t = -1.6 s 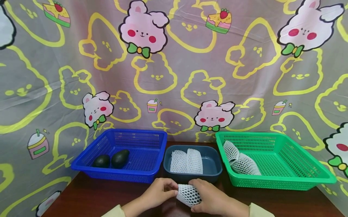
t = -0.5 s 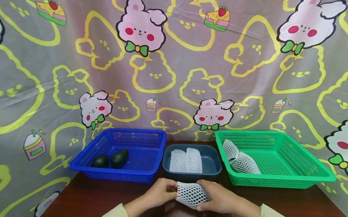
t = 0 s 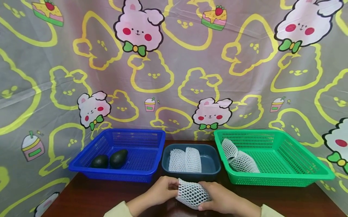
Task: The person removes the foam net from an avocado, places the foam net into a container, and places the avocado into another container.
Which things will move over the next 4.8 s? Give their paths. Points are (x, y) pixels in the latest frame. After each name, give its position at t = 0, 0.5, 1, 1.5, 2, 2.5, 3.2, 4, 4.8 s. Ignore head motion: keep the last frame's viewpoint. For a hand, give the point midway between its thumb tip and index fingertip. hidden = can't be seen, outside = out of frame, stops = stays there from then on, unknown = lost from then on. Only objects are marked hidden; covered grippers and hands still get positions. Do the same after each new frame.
dark green avocado: (194, 195) (193, 195) (192, 195) (188, 194) (183, 191) (180, 190) (179, 190) (176, 189) (173, 187)
white foam net: (193, 195) (194, 195) (193, 195) (195, 195) (195, 192) (196, 191) (193, 192) (200, 190) (212, 170)
left hand: (181, 193) (184, 198) (180, 198) (181, 199) (181, 192) (179, 190) (179, 191) (177, 189) (171, 186)
right hand: (197, 198) (197, 199) (196, 199) (199, 198) (202, 195) (202, 194) (194, 194) (201, 192) (215, 169)

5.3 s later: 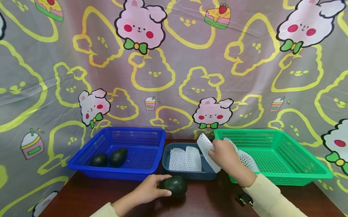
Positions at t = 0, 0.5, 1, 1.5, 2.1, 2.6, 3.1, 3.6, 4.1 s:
dark green avocado: (173, 186) (173, 186) (174, 186) (174, 186) (172, 186) (171, 182) (161, 162) (145, 146) (134, 144)
white foam net: (209, 153) (202, 145) (200, 146) (200, 148) (199, 148) (200, 147) (206, 156) stops
left hand: (173, 185) (172, 186) (172, 185) (172, 186) (171, 186) (170, 182) (158, 163) (142, 147) (132, 145)
right hand: (213, 152) (206, 150) (203, 153) (200, 157) (198, 159) (196, 157) (182, 159) (164, 160) (158, 163)

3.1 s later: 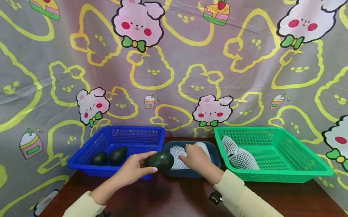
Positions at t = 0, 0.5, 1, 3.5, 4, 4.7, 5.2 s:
dark green avocado: (160, 161) (144, 145) (133, 143) hidden (116, 163) stops
left hand: (157, 161) (141, 146) (131, 143) unknown
right hand: (181, 158) (164, 159) (158, 161) (154, 163) (154, 163) (172, 149) (193, 141)

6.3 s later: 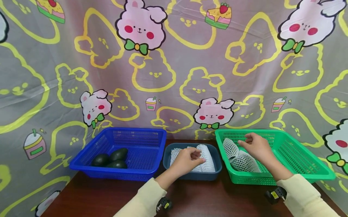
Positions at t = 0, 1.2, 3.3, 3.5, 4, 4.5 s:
dark green avocado: (245, 163) (247, 164) (256, 150) (253, 145) (245, 143) (237, 153)
white foam net: (244, 163) (245, 162) (254, 148) (251, 144) (243, 142) (234, 151)
left hand: (204, 157) (232, 169) (232, 168) (232, 168) (227, 167) (214, 174)
right hand: (242, 141) (244, 158) (260, 150) (257, 148) (247, 148) (236, 155)

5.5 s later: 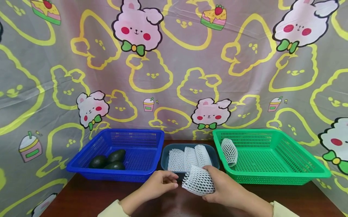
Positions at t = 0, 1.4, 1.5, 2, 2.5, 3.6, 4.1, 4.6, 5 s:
dark green avocado: (202, 182) (189, 191) (189, 191) (188, 191) (192, 191) (194, 192) (193, 193) (188, 191) (182, 190)
white foam net: (199, 181) (186, 190) (187, 190) (187, 191) (191, 190) (194, 192) (193, 192) (193, 191) (196, 190)
left hand: (178, 183) (175, 188) (176, 188) (178, 186) (180, 189) (185, 192) (184, 193) (183, 193) (181, 191)
right hand: (200, 185) (189, 193) (189, 193) (189, 193) (195, 193) (197, 196) (198, 196) (201, 196) (206, 193)

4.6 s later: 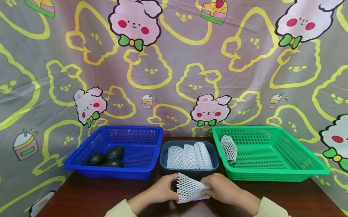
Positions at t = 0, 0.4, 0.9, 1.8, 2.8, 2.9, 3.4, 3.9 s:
dark green avocado: (187, 189) (181, 188) (180, 189) (176, 190) (169, 189) stops
white foam net: (192, 189) (195, 188) (197, 188) (199, 189) (198, 159) (194, 156) (183, 147) (176, 151)
left hand: (182, 191) (180, 189) (180, 190) (176, 191) (168, 189) stops
right hand: (200, 193) (205, 191) (202, 189) (202, 189) (204, 162) (200, 159) (185, 148) (177, 152)

